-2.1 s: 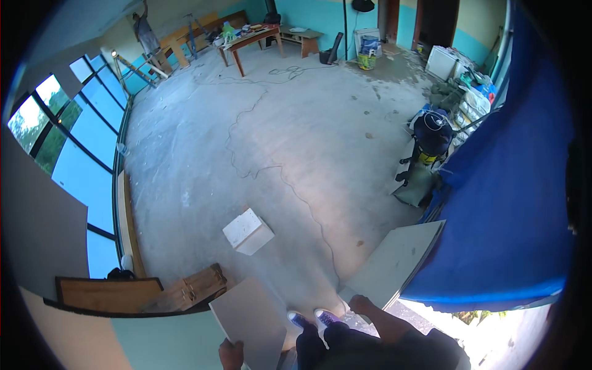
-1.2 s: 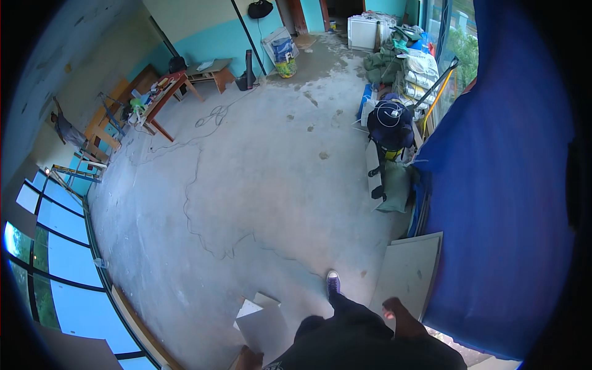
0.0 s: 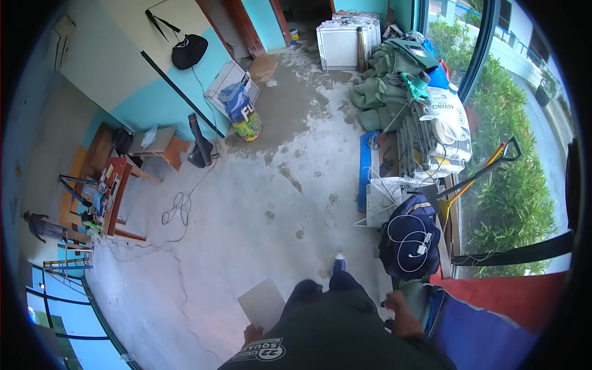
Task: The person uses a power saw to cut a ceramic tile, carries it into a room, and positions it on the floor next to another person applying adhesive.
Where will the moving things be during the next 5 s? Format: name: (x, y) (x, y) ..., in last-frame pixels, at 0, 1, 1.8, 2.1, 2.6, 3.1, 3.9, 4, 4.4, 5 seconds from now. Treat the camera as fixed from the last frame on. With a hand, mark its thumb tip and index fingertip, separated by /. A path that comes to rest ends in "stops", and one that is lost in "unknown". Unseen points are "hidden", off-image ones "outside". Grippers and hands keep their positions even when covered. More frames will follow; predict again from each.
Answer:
square off-white ceramic tile: (263, 305) (262, 156) (269, 97) (268, 79) (264, 64) (262, 59) (267, 47) (270, 46) (278, 52) (272, 46)
left hand: (255, 329)/(251, 327) (253, 170)/(249, 176) (268, 100)/(264, 106) (266, 81)/(264, 86) (265, 62)/(262, 66) (266, 55)/(263, 59) (276, 41)/(276, 44) (276, 40)/(276, 43) (285, 46)/(286, 48) (281, 39)/(281, 41)
right hand: (377, 298)/(376, 300) (353, 165)/(353, 169) (296, 22)/(294, 24) outside outside outside outside/(266, 0) (270, 9)/(270, 10) (298, 30)/(298, 30) (268, 30)/(269, 31)

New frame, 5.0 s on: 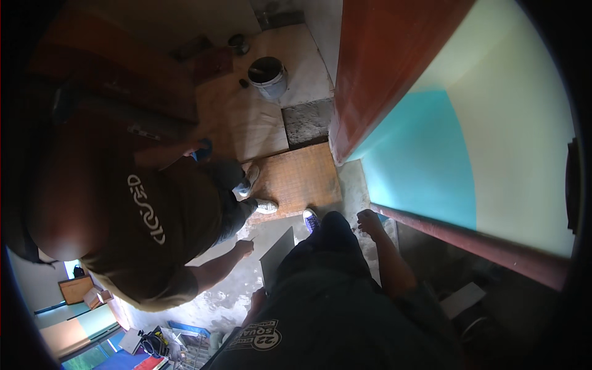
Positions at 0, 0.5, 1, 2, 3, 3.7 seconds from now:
square off-white ceramic tile: (277, 257) (281, 223) (268, 184) (209, 156) (201, 75) (202, 60)
left hand: (270, 291)/(268, 291) (285, 255)/(282, 256) (276, 216)/(275, 218) (226, 173)/(225, 178) (190, 84)/(187, 88) (185, 66)/(180, 70)
right hand: (361, 216)/(360, 217) (377, 197)/(377, 198) (379, 180)/(378, 181) (310, 101)/(310, 106) (273, 62)/(274, 67) (266, 72)/(265, 76)

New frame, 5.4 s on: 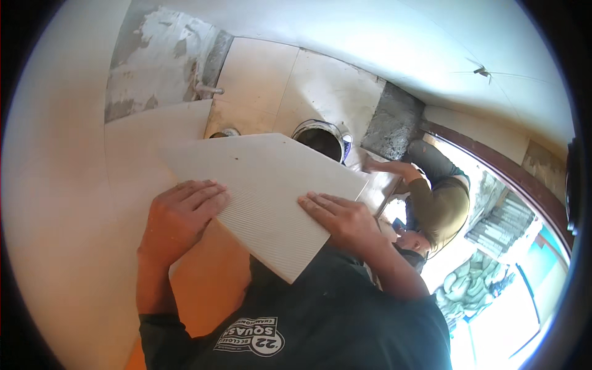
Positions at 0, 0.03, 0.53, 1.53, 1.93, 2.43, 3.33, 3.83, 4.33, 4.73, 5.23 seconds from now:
square off-white ceramic tile: (268, 194) (266, 188) (307, 154) hidden hidden hidden (325, 221) (314, 214) (306, 203) (288, 182) (286, 184)
white adhesive bucket with blue handle: (320, 141) (320, 141) (320, 141) (315, 149) (315, 149) (313, 148) (283, 126) (253, 108) (247, 112) (253, 112) (254, 116)
left hand: (216, 212)/(227, 198) (211, 202)/(223, 188) (226, 127)/(230, 118) (301, 125)/(299, 128) (301, 124)/(300, 126) (317, 173)/(317, 169) (293, 137)/(283, 143) (249, 112)/(243, 122) (241, 115)/(233, 126) stops
right hand: (322, 225)/(309, 199) (317, 224)/(306, 197) (307, 226)/(316, 209) unknown

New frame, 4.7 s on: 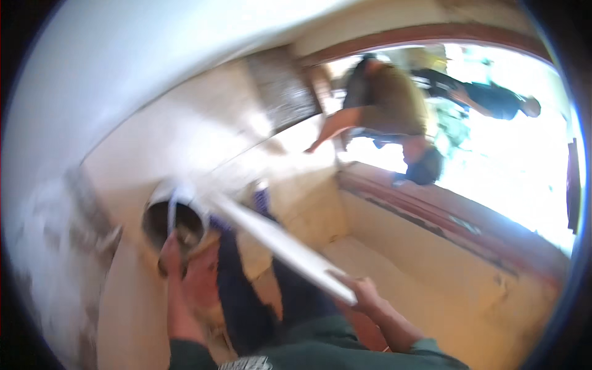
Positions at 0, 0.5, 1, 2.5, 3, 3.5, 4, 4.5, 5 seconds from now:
square off-white ceramic tile: (282, 246) (285, 251) (300, 244) (303, 240) (299, 235) (296, 236) (297, 234) (297, 232) (301, 236)
white adhesive bucket with blue handle: (176, 216) (179, 217) (180, 209) (163, 208) (162, 209) (161, 210) (162, 210) (161, 210) (169, 213)
left hand: (176, 234)/(178, 233) (170, 231)/(175, 237) (167, 218)/(172, 220) (145, 216)/(154, 228) (148, 215)/(157, 224) (159, 226)/(161, 229) (168, 234)/(165, 235) (175, 237)/(179, 244) (183, 242)/(186, 247)
right hand: (339, 295)/(331, 273) (335, 296)/(325, 277) (348, 292)/(340, 272) (348, 280)/(341, 264) stops

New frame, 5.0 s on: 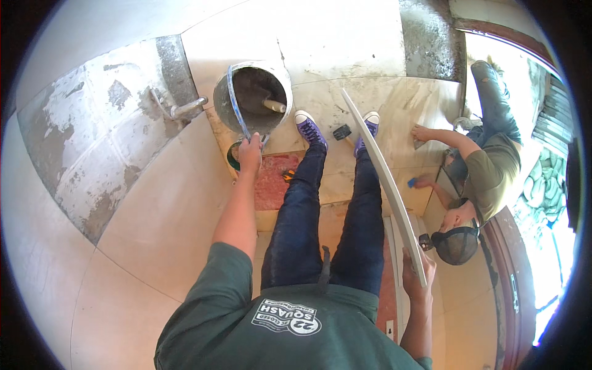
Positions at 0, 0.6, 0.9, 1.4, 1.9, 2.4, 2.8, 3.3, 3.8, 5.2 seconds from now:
square off-white ceramic tile: (389, 185) (390, 182) (387, 181) (367, 166) (348, 177) (330, 148) (324, 143) (333, 166) (333, 144) (472, 58)
white adhesive bucket with blue handle: (253, 98) (255, 101) (255, 101) (271, 80) stops
yellow pencil: hidden hidden hidden hidden hidden hidden hidden hidden (432, 155) (490, 72)
left hand: (256, 133)/(257, 140) (258, 133)/(260, 137) (251, 134)/(240, 132) (329, 176)/(343, 178) (370, 222)/(364, 201) (312, 225)/(311, 207) (288, 216)/(282, 187) (290, 223)/(282, 197) (273, 218)/(272, 184) (451, 119)/(440, 90)
right hand: (408, 257)/(412, 236) (408, 254)/(412, 232) (406, 253)/(413, 230) (396, 242)/(403, 214) (377, 242)/(378, 220) (414, 331)/(428, 294) unknown

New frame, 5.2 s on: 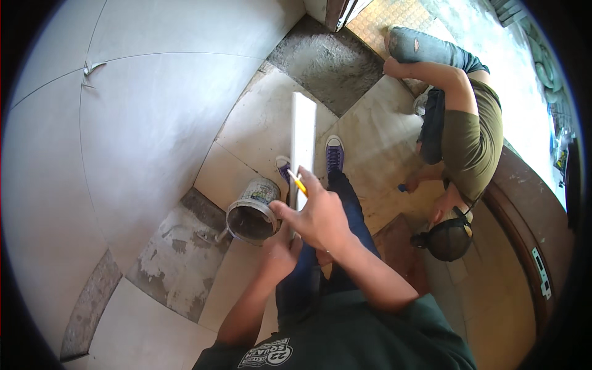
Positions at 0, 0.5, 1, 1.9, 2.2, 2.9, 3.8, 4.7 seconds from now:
square off-white ceramic tile: (302, 157) (332, 166) (313, 156) (316, 125) (317, 111) (316, 83) (314, 72) (319, 70)
yellow pencil: (299, 184) (344, 180) (344, 210) (361, 159) (368, 143) (367, 118) (368, 98) (369, 95)
left hand: (296, 239)/(289, 216) (314, 236)/(313, 205) (273, 211)/(274, 195) (265, 139)/(272, 146) (271, 123)/(278, 127) (278, 100)/(284, 102) (279, 93)/(287, 92) (281, 90)/(283, 90)
right hand: (278, 206)/(307, 171) (336, 183)/(345, 192) (329, 203)/(331, 204) (348, 160)/(350, 163) (359, 145)/(361, 148) (359, 117)/(363, 117) (360, 99)/(364, 99) (362, 96)/(365, 97)

